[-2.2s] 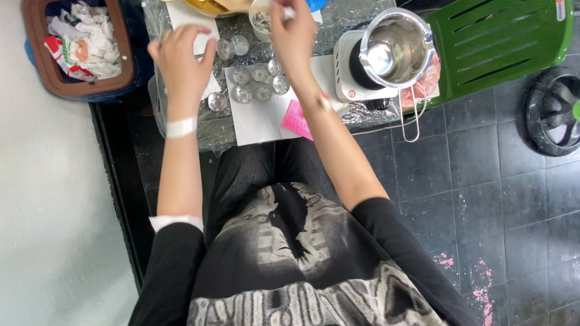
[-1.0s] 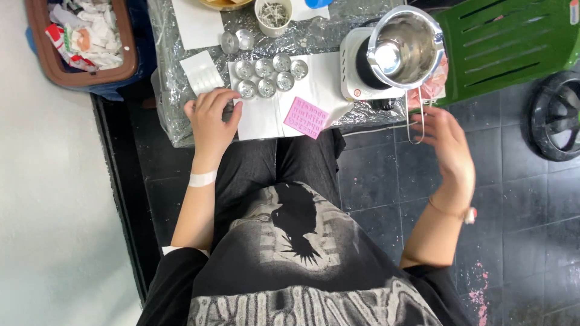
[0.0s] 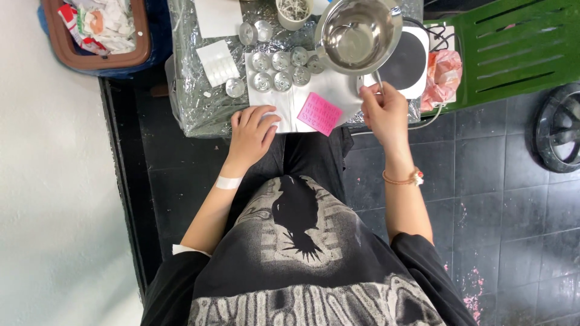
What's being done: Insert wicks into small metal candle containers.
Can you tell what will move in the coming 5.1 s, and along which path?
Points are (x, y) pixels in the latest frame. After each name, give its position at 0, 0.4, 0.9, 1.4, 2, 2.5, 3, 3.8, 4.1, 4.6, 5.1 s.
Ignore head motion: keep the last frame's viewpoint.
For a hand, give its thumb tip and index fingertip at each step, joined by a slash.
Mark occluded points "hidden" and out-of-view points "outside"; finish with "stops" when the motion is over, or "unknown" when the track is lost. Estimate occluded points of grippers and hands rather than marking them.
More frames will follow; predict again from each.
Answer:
steel melting pot with wire handle: (359, 33) (348, 31) (345, 31) (343, 32) (341, 33) (340, 33) (341, 32) (338, 32) stops
left hand: (274, 127)/(277, 120) (275, 126)/(278, 120) (281, 131)/(279, 121) (283, 132)/(280, 120) (284, 132)/(281, 120) (287, 134)/(282, 120) stops
right hand: (363, 88)/(365, 98) (350, 86)/(354, 94) (348, 85)/(353, 92) stops

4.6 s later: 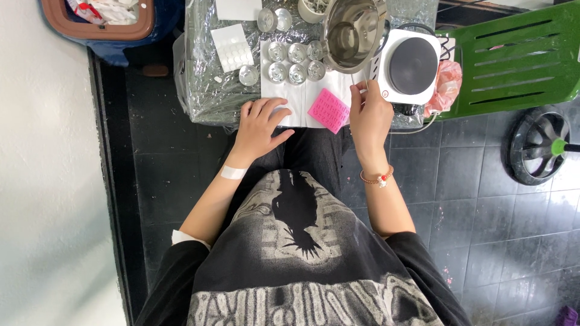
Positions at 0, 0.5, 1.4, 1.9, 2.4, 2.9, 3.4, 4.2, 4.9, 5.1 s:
steel melting pot with wire handle: (354, 32) (354, 32) (360, 31) (341, 29) (333, 30) (332, 30) (332, 30) (331, 30) (339, 23) (325, 26)
right hand: (355, 87)/(359, 90) (355, 87)/(360, 89) (359, 86)/(363, 89) (345, 83)/(351, 86) (342, 85)/(346, 86) (340, 85)/(345, 85) (340, 85)/(345, 84) (341, 83)/(346, 83) (345, 75)/(350, 77) (337, 77)/(342, 77)

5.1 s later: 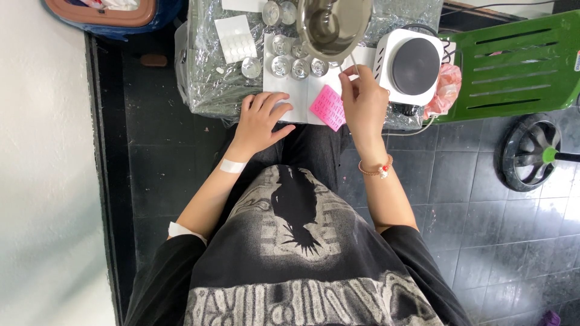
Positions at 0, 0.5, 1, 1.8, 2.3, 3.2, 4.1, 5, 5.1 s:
steel melting pot with wire handle: (333, 23) (316, 24) (313, 23) (314, 24) (315, 24) (326, 24) (315, 41) stops
right hand: (342, 75)/(347, 75) (328, 77)/(334, 74) (326, 77)/(333, 73) (328, 78)/(335, 72) (329, 76)/(335, 72) (338, 77)/(342, 75) (329, 94)/(334, 90) stops

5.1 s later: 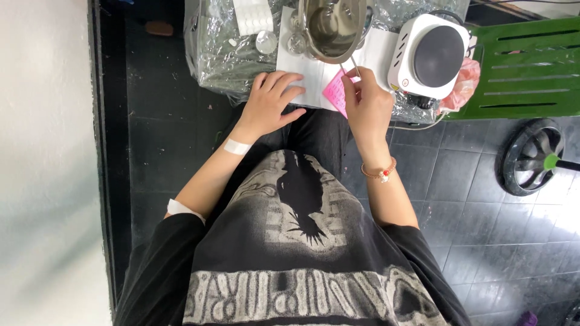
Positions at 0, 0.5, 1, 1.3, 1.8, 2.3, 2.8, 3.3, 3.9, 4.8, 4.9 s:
left hand: (302, 111)/(301, 91) (264, 123)/(262, 111) (270, 26)/(282, 28) (257, 10)/outside (270, 22)/outside (266, 24)/(273, 0) (265, 25)/(273, 3) (270, 23)/(272, 1) (266, 22)/(272, 1) (285, 65)/(278, 21) (287, 75)/(280, 28)

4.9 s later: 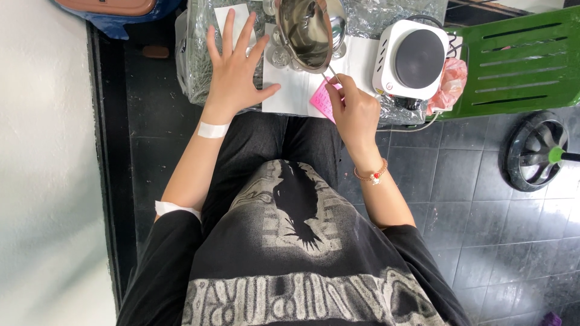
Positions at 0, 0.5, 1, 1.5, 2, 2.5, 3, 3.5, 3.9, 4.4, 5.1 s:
steel melting pot with wire handle: (309, 32) (310, 31) (317, 30) (380, 22) (391, 29) (384, 27) (361, 23) (339, 22) (335, 22) (331, 20) (336, 20)
left hand: (275, 86)/(264, 42) (274, 91)/(262, 58) (275, 93)/(263, 51) (273, 96)/(251, 46) (273, 96)/(248, 47) stops
right hand: (328, 85)/(334, 81) (330, 85)/(336, 81) (335, 84)/(341, 79) (386, 74)/(390, 75) (392, 82)/(399, 81) (387, 79)/(392, 79) (368, 74)/(375, 72) (351, 74)/(359, 70) (349, 71)/(356, 69) (348, 72)/(354, 70) (350, 71)/(357, 66)

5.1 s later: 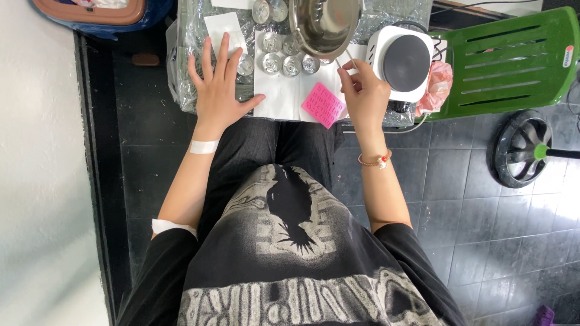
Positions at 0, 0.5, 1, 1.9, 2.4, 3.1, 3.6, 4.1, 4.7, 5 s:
steel melting pot with wire handle: (324, 21) (303, 18) (296, 20) (298, 36) (297, 34) (292, 35) (309, 30) (414, 21) (423, 48) (428, 47)
left hand: (265, 96)/(237, 51) (265, 96)/(237, 50) (264, 97)/(236, 50) (264, 95)/(236, 48) (263, 97)/(235, 49) (264, 96)/(230, 47) (263, 97)/(230, 47) (259, 93)/(229, 49) (237, 81)/(224, 53) (235, 85)/(226, 61)
right hand: (339, 70)/(346, 65) (324, 67)/(332, 63) (320, 71)/(327, 65) (324, 89)/(330, 84) (326, 88)/(333, 85) (321, 89)/(326, 84) (332, 81)/(335, 77) (418, 76)/(413, 70) (426, 104)/(421, 97) (456, 111)/(479, 105)

